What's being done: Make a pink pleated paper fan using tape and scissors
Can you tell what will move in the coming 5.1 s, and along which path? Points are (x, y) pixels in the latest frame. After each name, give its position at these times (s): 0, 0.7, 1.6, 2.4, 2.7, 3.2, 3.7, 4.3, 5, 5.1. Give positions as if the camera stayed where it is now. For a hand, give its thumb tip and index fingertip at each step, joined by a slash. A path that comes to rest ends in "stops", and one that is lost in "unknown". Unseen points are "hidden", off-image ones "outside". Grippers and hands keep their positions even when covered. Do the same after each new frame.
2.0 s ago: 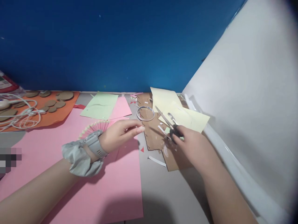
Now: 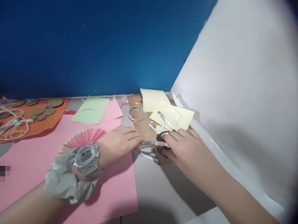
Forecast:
black-handled scissors: (154, 144) (153, 145) (153, 147) (149, 153) (148, 156) (147, 158) (146, 159) (143, 155) stops
left hand: (137, 142)/(143, 142) (137, 142)/(137, 145) (138, 142)/(142, 139) (138, 150)/(141, 153) (135, 156)/(136, 161) (133, 157)/(136, 164) (131, 161)/(133, 166) (130, 157)/(132, 161) (131, 157)/(132, 161) (133, 155)/(133, 162)
right hand: (165, 147)/(166, 146) (164, 149)/(165, 148) (163, 155)/(163, 142) (160, 158)/(159, 147) (158, 161)/(158, 152) (158, 163)/(160, 155) (157, 163)/(158, 156) (153, 161)/(154, 151) stops

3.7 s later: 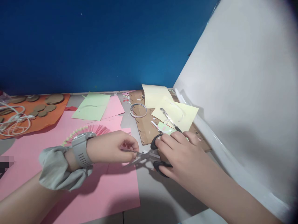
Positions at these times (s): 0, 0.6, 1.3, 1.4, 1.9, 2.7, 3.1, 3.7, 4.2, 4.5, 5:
black-handled scissors: (149, 155) (145, 152) (146, 152) (146, 153) (146, 153) (148, 154) (154, 143) (141, 128) (138, 130) (139, 131) (140, 133)
left hand: (133, 157)/(135, 163) (131, 154)/(134, 157) (133, 153)/(134, 158) (135, 151)/(135, 158) (130, 153)/(134, 158) (141, 153)/(133, 158) (134, 118)/(140, 136) (141, 127)/(143, 135) (140, 131)/(139, 140) (140, 132)/(141, 138) (141, 134)/(143, 138)
right hand: (159, 160)/(161, 152) (155, 157)/(156, 147) (155, 158)/(156, 147) (156, 158)/(157, 148) (156, 158)/(156, 148) (159, 158)/(160, 151) (164, 150)/(165, 142) (153, 141)/(151, 128) (151, 131)/(145, 125) (148, 129)/(143, 125) (149, 130)/(146, 126)

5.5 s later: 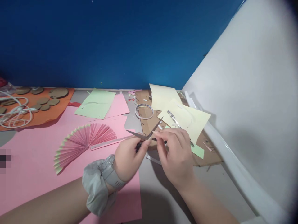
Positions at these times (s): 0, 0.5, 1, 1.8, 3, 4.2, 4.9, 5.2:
black-handled scissors: (147, 138) (145, 135) (142, 131) (143, 132) (143, 133) (162, 151) (183, 135) (181, 132)
left hand: (149, 139)/(148, 145) (146, 135)/(144, 143) (144, 132)/(141, 142) (145, 132)/(144, 142) (146, 133)/(144, 143) (162, 156)/(158, 162) (148, 186)/(141, 184) (99, 144)/(95, 130)
right hand: (159, 138)/(156, 136) (161, 133)/(159, 132) (163, 112)/(159, 115) (150, 102)/(148, 104) (157, 107)/(151, 108) (176, 151)/(174, 158) (196, 131)/(198, 140) (189, 126)/(189, 127)

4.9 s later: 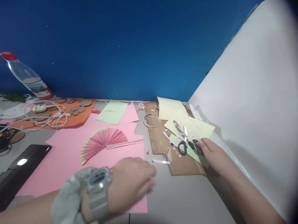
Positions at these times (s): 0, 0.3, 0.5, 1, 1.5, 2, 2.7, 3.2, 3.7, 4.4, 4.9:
black-handled scissors: (187, 142) (183, 139) (173, 127) (178, 139) stops
pink pleated paper fan: (103, 140) (103, 140) (103, 140) (103, 140) (109, 137) (106, 135) (101, 132) (110, 126) (115, 131) (116, 134) (113, 134)
left hand: (153, 180)/(148, 180) (114, 144)/(112, 132) (113, 145)/(110, 130) (113, 146)/(115, 137) (113, 146)/(117, 138) (110, 145)/(112, 134) (127, 141)/(128, 154) (123, 134)/(122, 140) (125, 138)/(126, 146) (128, 144)/(128, 151) (127, 145)/(127, 152)
right hand: (200, 140)/(203, 149) (192, 135)/(192, 136) (174, 133)/(171, 132) (152, 136)/(152, 135) (139, 142)/(139, 138) (143, 135)/(145, 140) (132, 146)/(135, 151) (141, 138)/(140, 142) (131, 139)/(128, 138) (132, 136)/(129, 136) (132, 142)/(127, 139)

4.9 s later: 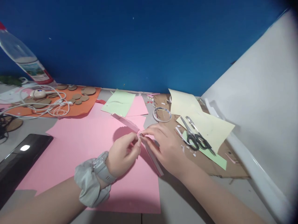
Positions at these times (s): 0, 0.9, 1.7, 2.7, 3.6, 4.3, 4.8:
pink pleated paper fan: (135, 129) (133, 127) (133, 131) (128, 132) (129, 130) (130, 125) (142, 106)
white tape backing strip: hidden hidden hidden hidden hidden (149, 151) (148, 127)
left hand: (140, 141)/(139, 148) (141, 144)/(141, 151) (141, 144)/(141, 151) (141, 147)/(143, 151) (141, 150)/(144, 153) (136, 136)/(136, 143) (154, 159)/(148, 161)
right hand: (146, 138)/(140, 135) (145, 139)/(144, 134) (146, 137)/(144, 138) (146, 146)/(146, 149) (145, 144)/(141, 131) (157, 133)/(154, 136) (147, 144)/(153, 152)

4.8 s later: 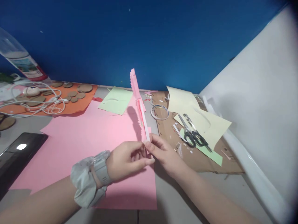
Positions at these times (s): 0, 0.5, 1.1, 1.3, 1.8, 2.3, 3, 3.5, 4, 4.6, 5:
pink pleated paper fan: (139, 103) (143, 107) (135, 113) (134, 114) (124, 115) (124, 115) (136, 115) (164, 118) (165, 124) (155, 121) (140, 117)
white tape backing strip: (145, 124) (147, 124) (137, 126) (136, 126) (129, 126) (129, 126) (145, 134) (181, 118) (243, 108) hidden hidden
left hand: (150, 156)/(145, 158) (147, 145)/(148, 155) (141, 141)/(144, 151) (141, 141)/(144, 150) (141, 144)/(142, 152) (141, 145)/(142, 152) (142, 149)/(145, 156) (147, 160)/(146, 169) (147, 154)/(145, 165) (127, 131)/(127, 140) (122, 129)/(120, 120)
right hand: (144, 142)/(149, 150) (148, 136)/(146, 139) (151, 146)/(144, 141) (150, 147)/(144, 142) (149, 145)/(144, 143) (149, 145)/(144, 145) (157, 133)/(153, 135) (196, 110)/(193, 114) (241, 114)/(248, 107) (160, 129)/(155, 123) (152, 124)/(152, 125)

